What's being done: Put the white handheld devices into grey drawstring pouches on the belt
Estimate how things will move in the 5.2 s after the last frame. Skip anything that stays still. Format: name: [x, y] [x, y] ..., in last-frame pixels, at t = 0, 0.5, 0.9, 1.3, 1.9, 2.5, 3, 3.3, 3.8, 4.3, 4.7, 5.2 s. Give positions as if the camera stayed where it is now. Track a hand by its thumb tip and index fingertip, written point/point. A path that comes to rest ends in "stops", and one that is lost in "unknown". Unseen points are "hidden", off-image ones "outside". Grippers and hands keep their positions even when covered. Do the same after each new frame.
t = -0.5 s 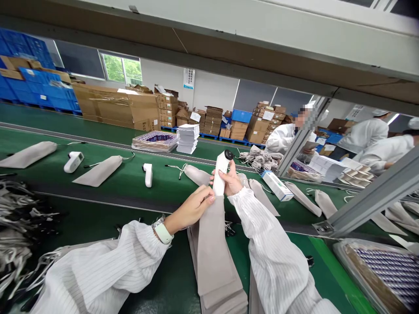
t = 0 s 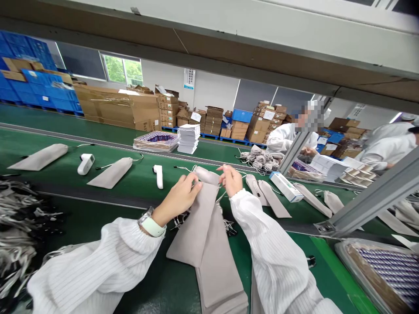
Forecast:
grey drawstring pouch: [195, 222] hidden [261, 230] [266, 208] [237, 214] [221, 217] stops
white handheld device: [158, 175] [158, 175] [158, 175] [158, 175] [158, 175] [201, 180] [206, 177] hidden hidden hidden hidden hidden
grey drawstring pouch: [219, 257] [219, 257] [219, 257] [211, 247] [206, 249] [203, 248] [197, 227] [196, 231] [195, 227] [232, 178] [227, 184] [227, 184]
grey drawstring pouch: hidden hidden hidden hidden hidden hidden hidden [177, 244] [177, 244] [194, 248] stops
left hand: [203, 185]/[202, 188] [203, 175]/[208, 189] [219, 203]/[218, 202] [211, 216]/[203, 221] [210, 211]/[207, 207] [201, 212]/[199, 211] [207, 191]/[202, 198] [207, 186]/[203, 191] [203, 175]/[206, 190] [204, 219]/[202, 214] [203, 210]/[204, 205] [199, 209]/[198, 210]
right hand: [223, 168]/[216, 174] [204, 201]/[199, 194] [245, 176]/[238, 178] [253, 172]/[247, 171] unknown

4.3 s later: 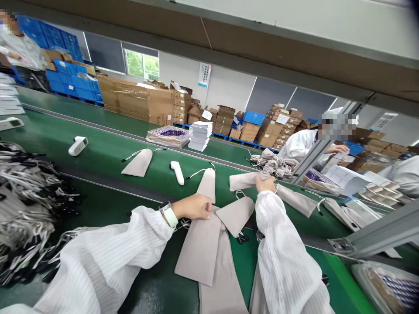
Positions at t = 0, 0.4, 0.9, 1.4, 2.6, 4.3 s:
white handheld device: [177, 172] [177, 172] [177, 172] [202, 179] hidden hidden
grey drawstring pouch: [200, 247] [200, 245] [201, 246] [209, 242] [209, 222] [255, 209]
left hand: [212, 218]/[210, 213] [211, 209]/[212, 205] [206, 208]/[206, 209] [215, 210]/[210, 212] [209, 180]/[204, 185] [221, 247]/[227, 237]
right hand: [257, 176]/[262, 175] [217, 210]/[217, 203] [215, 216]/[216, 210] [200, 182]/[203, 174] [222, 171]/[221, 188] [262, 177]/[264, 177]

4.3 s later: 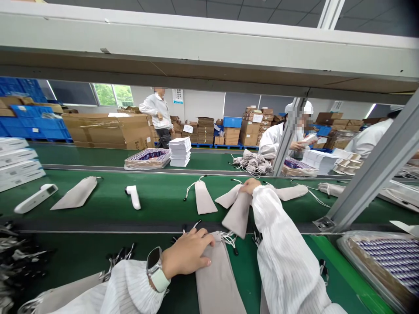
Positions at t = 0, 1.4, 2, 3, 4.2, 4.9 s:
grey drawstring pouch: [238, 212] [278, 198] stops
white handheld device: [134, 196] [134, 196] [134, 196] [195, 187] hidden hidden
grey drawstring pouch: [217, 279] [193, 264] [192, 265] [195, 256] [213, 240] [226, 202]
left hand: [210, 262]/[216, 249] [191, 233]/[198, 238] [192, 233]/[202, 234] [205, 221]/[199, 228] [198, 207]/[194, 227] [204, 237]/[211, 235]
right hand: [242, 179]/[244, 178] [205, 241]/[201, 227] [203, 241]/[203, 231] [195, 188]/[199, 178] [222, 169]/[221, 178] [231, 188]/[237, 180]

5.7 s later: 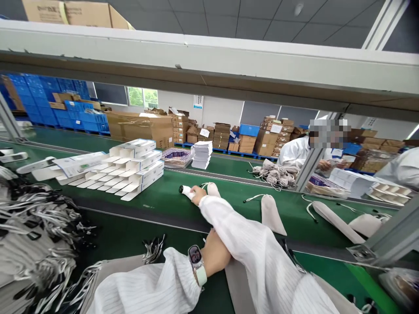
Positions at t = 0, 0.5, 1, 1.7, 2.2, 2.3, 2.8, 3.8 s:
white handheld device: [189, 192] [241, 185] [257, 201] hidden hidden hidden hidden hidden
grey drawstring pouch: [248, 268] [244, 257] [226, 258] [233, 256] [245, 265] [249, 270] [238, 268] [243, 209]
right hand: [187, 200]/[186, 194] [236, 192]/[239, 170] [234, 187]/[230, 195] [235, 188]/[237, 197] [247, 186]/[246, 197] [250, 186]/[248, 196] [236, 205]/[226, 208] [241, 193]/[241, 183]

